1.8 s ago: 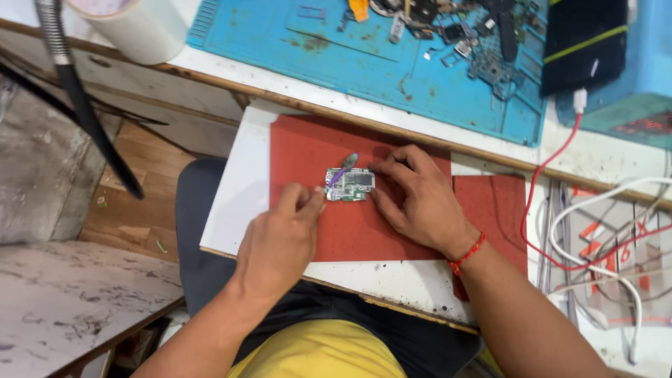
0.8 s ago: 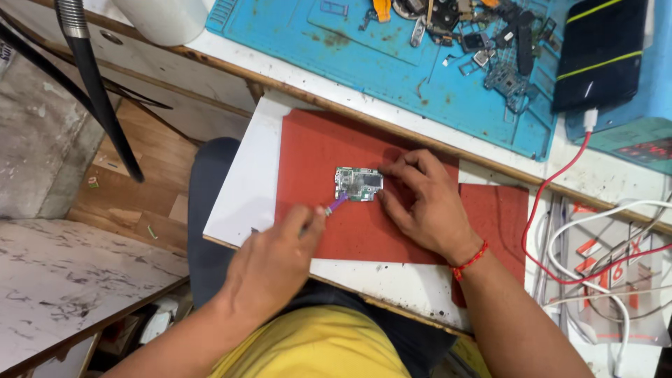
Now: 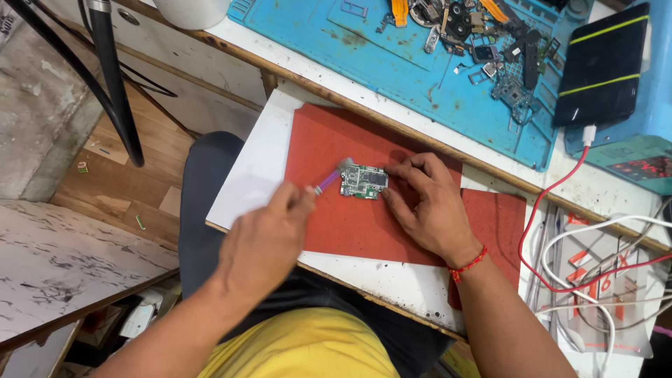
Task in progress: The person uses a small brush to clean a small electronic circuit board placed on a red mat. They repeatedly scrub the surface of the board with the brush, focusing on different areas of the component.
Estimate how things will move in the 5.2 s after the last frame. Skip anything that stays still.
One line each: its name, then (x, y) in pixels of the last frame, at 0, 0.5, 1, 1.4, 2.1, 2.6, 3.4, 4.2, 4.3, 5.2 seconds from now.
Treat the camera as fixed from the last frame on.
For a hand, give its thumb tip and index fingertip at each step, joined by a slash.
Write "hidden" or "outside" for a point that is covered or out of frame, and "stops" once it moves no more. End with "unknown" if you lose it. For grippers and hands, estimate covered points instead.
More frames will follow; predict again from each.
purple toothbrush: (323, 185) (332, 195) (355, 201) (339, 176) (319, 174) (321, 181) (335, 199) (335, 198) (333, 186) (317, 175)
left hand: (307, 211)/(306, 201) (312, 219)/(316, 203) (328, 220)/(336, 202) (323, 201)/(324, 186) (308, 197)/(308, 185) (301, 208)/(308, 190) (319, 219)/(325, 203) (319, 219)/(319, 204) (311, 216)/(318, 194) (303, 201)/(302, 183)
right hand: (387, 194)/(390, 168) (386, 193)/(387, 169) (379, 195)/(388, 171) stops

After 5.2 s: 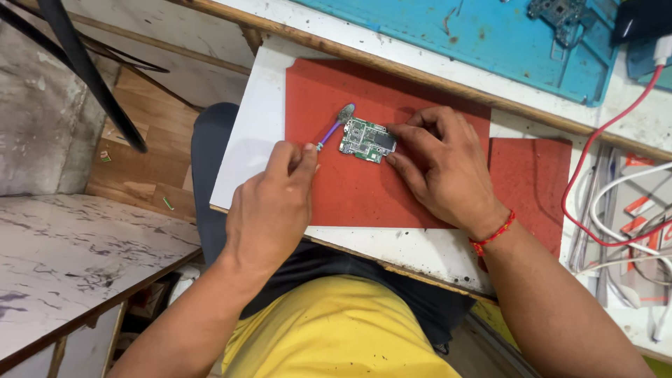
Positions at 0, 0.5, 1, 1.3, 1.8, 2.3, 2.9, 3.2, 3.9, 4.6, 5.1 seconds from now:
purple toothbrush: (324, 140) (343, 160) (345, 164) (348, 171) (332, 147) (329, 148) (347, 170) (327, 150) (329, 153) (347, 165) (351, 172)
left hand: (311, 171)/(309, 151) (325, 188)/(331, 170) (317, 194)/(330, 166) (323, 196)/(334, 174) (317, 174)/(318, 156) (315, 178)/(316, 159) (320, 195)/(334, 172) (311, 179)/(316, 164) (313, 184)/(316, 166) (326, 193)/(338, 174) (325, 197)/(335, 173)

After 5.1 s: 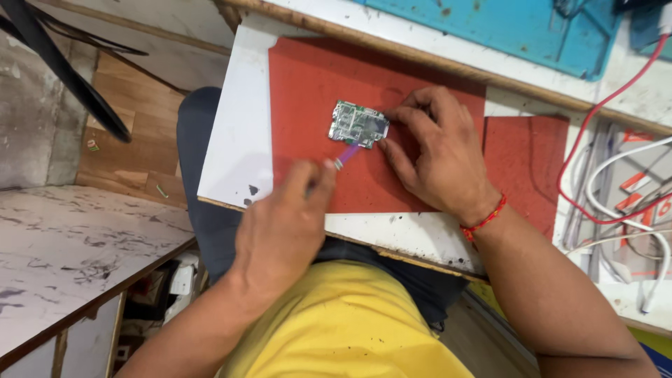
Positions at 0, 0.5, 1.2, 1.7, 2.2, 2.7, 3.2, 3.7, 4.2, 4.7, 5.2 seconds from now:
purple toothbrush: (342, 160) (312, 139) (340, 154) (357, 157) (356, 156) (345, 148) (334, 138) (356, 142) (361, 139) (353, 163) (346, 168)
left hand: (317, 188)/(327, 162) (294, 175)/(301, 148) (317, 182)/(326, 159) (325, 195)/(339, 158) (324, 192)/(337, 161) (316, 185)/(330, 152) (306, 177)/(316, 147) (327, 180)/(336, 149) (328, 179)/(338, 144) (320, 205)/(334, 165) (316, 211)/(332, 168)
right hand: (387, 143)/(392, 113) (387, 144)/(390, 113) (390, 141)/(399, 110) (390, 144)/(398, 110) (391, 144)/(397, 112) (388, 146)/(397, 114) (388, 147)/(397, 116) (385, 149)/(399, 102) (385, 146)/(401, 99) (383, 150)/(400, 101) (386, 152)/(395, 111)

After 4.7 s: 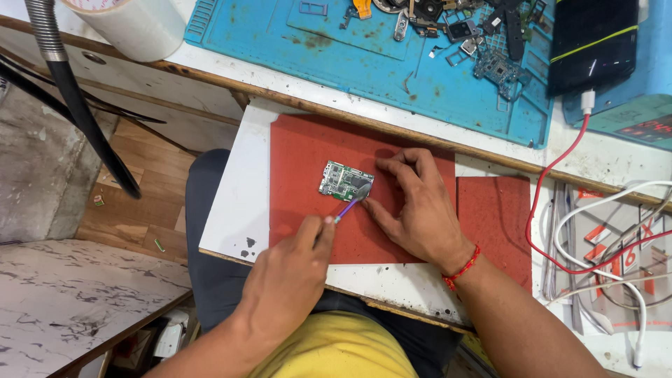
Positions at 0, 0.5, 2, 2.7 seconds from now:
left hand: (312, 252)/(325, 215) (308, 257)/(322, 219) (308, 249)/(322, 217) (328, 246)/(332, 240)
right hand: (368, 203)/(381, 161) (371, 204)/(377, 169) (373, 199)/(375, 170) (338, 253)/(332, 215)

